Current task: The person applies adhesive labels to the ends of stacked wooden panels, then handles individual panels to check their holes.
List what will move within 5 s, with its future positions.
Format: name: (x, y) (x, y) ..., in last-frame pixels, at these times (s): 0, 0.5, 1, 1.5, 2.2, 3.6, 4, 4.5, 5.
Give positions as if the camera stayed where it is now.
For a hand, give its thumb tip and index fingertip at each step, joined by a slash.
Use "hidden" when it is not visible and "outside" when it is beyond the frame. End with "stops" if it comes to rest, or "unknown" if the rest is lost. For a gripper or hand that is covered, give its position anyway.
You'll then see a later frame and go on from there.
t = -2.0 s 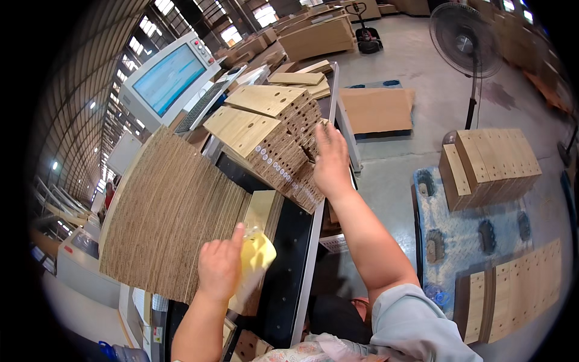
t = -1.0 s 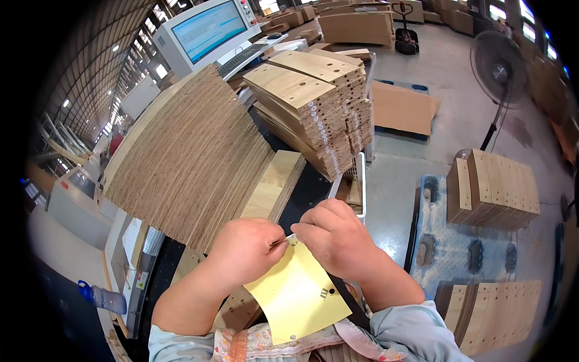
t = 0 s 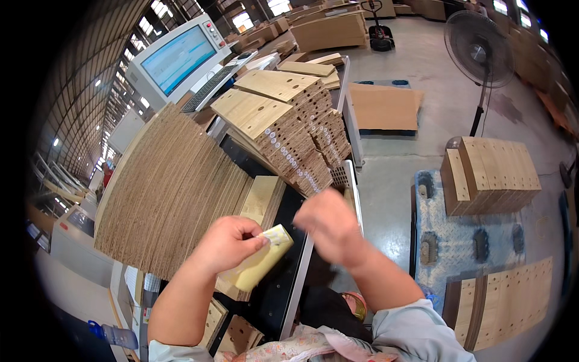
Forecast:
white sticker sheet with yellow backing: (260, 260) (275, 211) (272, 237) (277, 235) hidden (259, 323) (257, 310) (265, 299) (253, 185)
left hand: (264, 241)/(258, 244) (263, 177)/(256, 176) stops
right hand: (307, 223)/(303, 218) (316, 113)/(318, 112) (320, 112)/(324, 110) (317, 107)/(321, 104) (316, 105)/(337, 85) (301, 281)/(300, 269) (278, 298)/(264, 298) (295, 267)/(293, 262) (318, 102)/(319, 102)

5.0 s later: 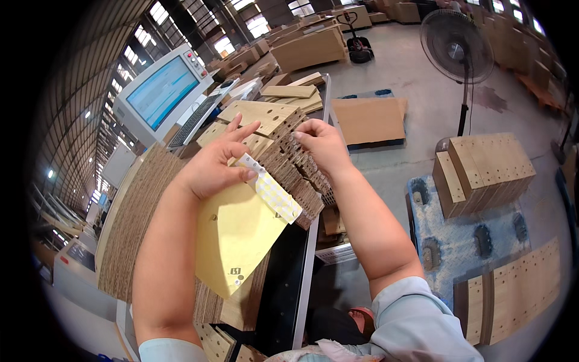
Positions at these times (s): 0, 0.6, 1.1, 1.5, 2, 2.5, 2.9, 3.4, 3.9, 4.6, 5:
white sticker sheet with yellow backing: (240, 226) (265, 218) (268, 224) (264, 215) (264, 216) (261, 216) (259, 213) (267, 220) (261, 211) (269, 227) (268, 216)
left hand: (255, 179)/(247, 172) (268, 176)/(264, 171) stops
right hand: (295, 134)/(296, 133) (287, 133)/(289, 132) (294, 130)/(297, 125) (290, 137)/(295, 133) (292, 136)/(315, 127) (280, 174)/(281, 165) (279, 169)/(280, 165) (300, 139)/(301, 138) (283, 129)/(286, 128) (293, 154)/(297, 145) (282, 168)/(287, 163)

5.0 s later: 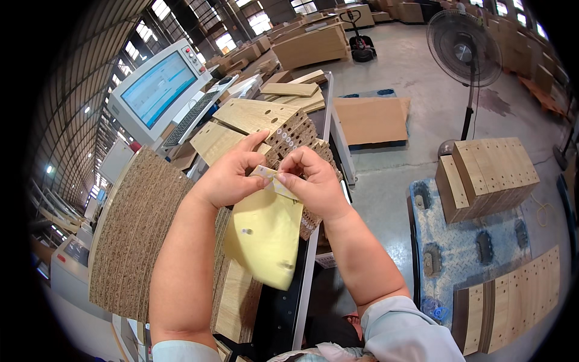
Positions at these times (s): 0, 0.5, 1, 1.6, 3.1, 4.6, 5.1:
white sticker sheet with yellow backing: (264, 231) (268, 231) (259, 230) (261, 238) (189, 357) outside outside
left hand: (267, 184)/(259, 180) (268, 184)/(263, 178) (266, 184)/(262, 179) (266, 185)/(263, 178) outside outside outside
right hand: (281, 177)/(286, 171) (275, 175)/(280, 169) (275, 173)/(279, 167) (274, 180)/(275, 170) (283, 113)/(295, 95) outside outside

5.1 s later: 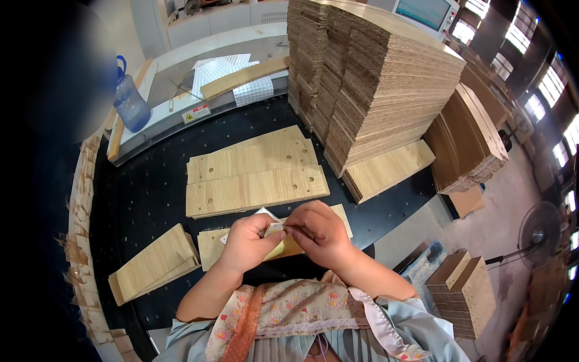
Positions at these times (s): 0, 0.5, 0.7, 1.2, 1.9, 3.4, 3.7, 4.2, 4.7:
white sticker sheet with yellow backing: (271, 235) (287, 231) (288, 231) (311, 238) (296, 234) (305, 288) (302, 288) (301, 289) (302, 294)
pair of drilled wooden panels: (247, 155) (247, 155) (247, 155) (247, 155) (255, 153) (184, 122) (195, 146) (214, 163) (193, 148)
left hand: (284, 234)/(281, 229) (294, 224)/(289, 226) (293, 222)/(288, 224) (308, 239)/(307, 232) (252, 171)/(250, 140) (182, 111)/(168, 101) (164, 124)/(177, 126) (176, 139)/(192, 137) (176, 163)/(199, 125)
right hand: (292, 230)/(293, 223) (303, 220)/(306, 213) (307, 219)/(310, 215) (332, 212)/(337, 208) (331, 209)/(335, 209) (310, 229)/(313, 226) (307, 231)/(312, 226) (300, 225)/(306, 220) (297, 241)/(301, 238)

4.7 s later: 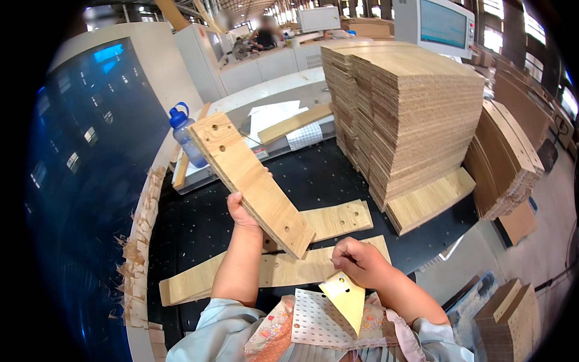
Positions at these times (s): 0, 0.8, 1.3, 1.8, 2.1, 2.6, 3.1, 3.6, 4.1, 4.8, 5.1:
white sticker sheet with yellow backing: (333, 308) (377, 294) (360, 284) (377, 285) (381, 277) (387, 281) (385, 285) (393, 285) (411, 286) (389, 286) (369, 255)
pair of drilled wooden panels: (253, 184) (310, 193) (314, 225) (320, 232) (322, 234) (323, 235) (323, 234) (330, 233) (321, 207) (311, 218) (292, 226)
left hand: (239, 194)/(257, 165) (283, 243)/(294, 186) (286, 257)/(300, 205) (289, 265)/(302, 212) (290, 267)/(301, 216) (292, 266)/(302, 217) (293, 267)/(302, 218) (297, 265)/(309, 219) (300, 231)/(307, 197) (306, 237)/(308, 197) (351, 267)/(354, 255)
right hand: (335, 262)/(338, 260) (365, 214)/(366, 212) (366, 222)/(365, 220) (370, 226)/(371, 225) (370, 225)/(373, 226) (371, 228)/(375, 229) (366, 221)/(368, 219) (378, 222)/(375, 225) (418, 236)/(415, 243) (403, 245)/(403, 252) (386, 217)/(390, 217)

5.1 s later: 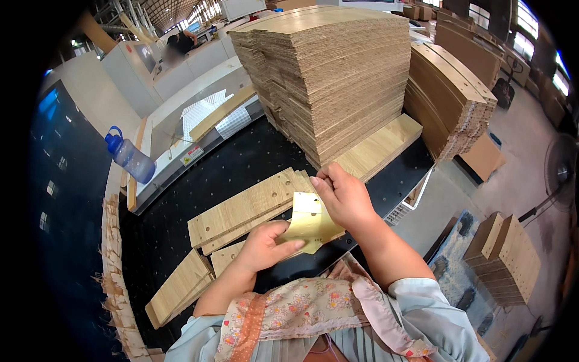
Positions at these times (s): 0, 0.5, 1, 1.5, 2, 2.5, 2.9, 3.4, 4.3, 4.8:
white sticker sheet with yellow backing: (310, 224) (245, 202) (258, 246) (240, 220) (221, 218) (206, 170) (211, 155) (208, 152) (206, 138) (201, 135)
pair of drilled wooden panels: (246, 207) (246, 207) (246, 207) (246, 207) (246, 207) (246, 207) (246, 207) (246, 207) (246, 207) (233, 194)
left hand: (297, 242)/(298, 228) (245, 221)/(251, 209) (262, 269)/(266, 262) (213, 239)/(202, 223) (221, 252)/(206, 233) (192, 187)/(183, 180) (211, 143)/(195, 126) (206, 141)/(194, 127) (204, 144)/(196, 131) (226, 240)/(225, 207)
right hand: (316, 182)/(322, 181) (313, 206)/(310, 193) (313, 202)/(293, 209) (285, 241)/(278, 234) (253, 249)/(245, 232) (247, 185)/(239, 173) (254, 169)/(246, 159) (250, 167)/(240, 158) (225, 142)/(229, 135) (307, 201)/(307, 192)

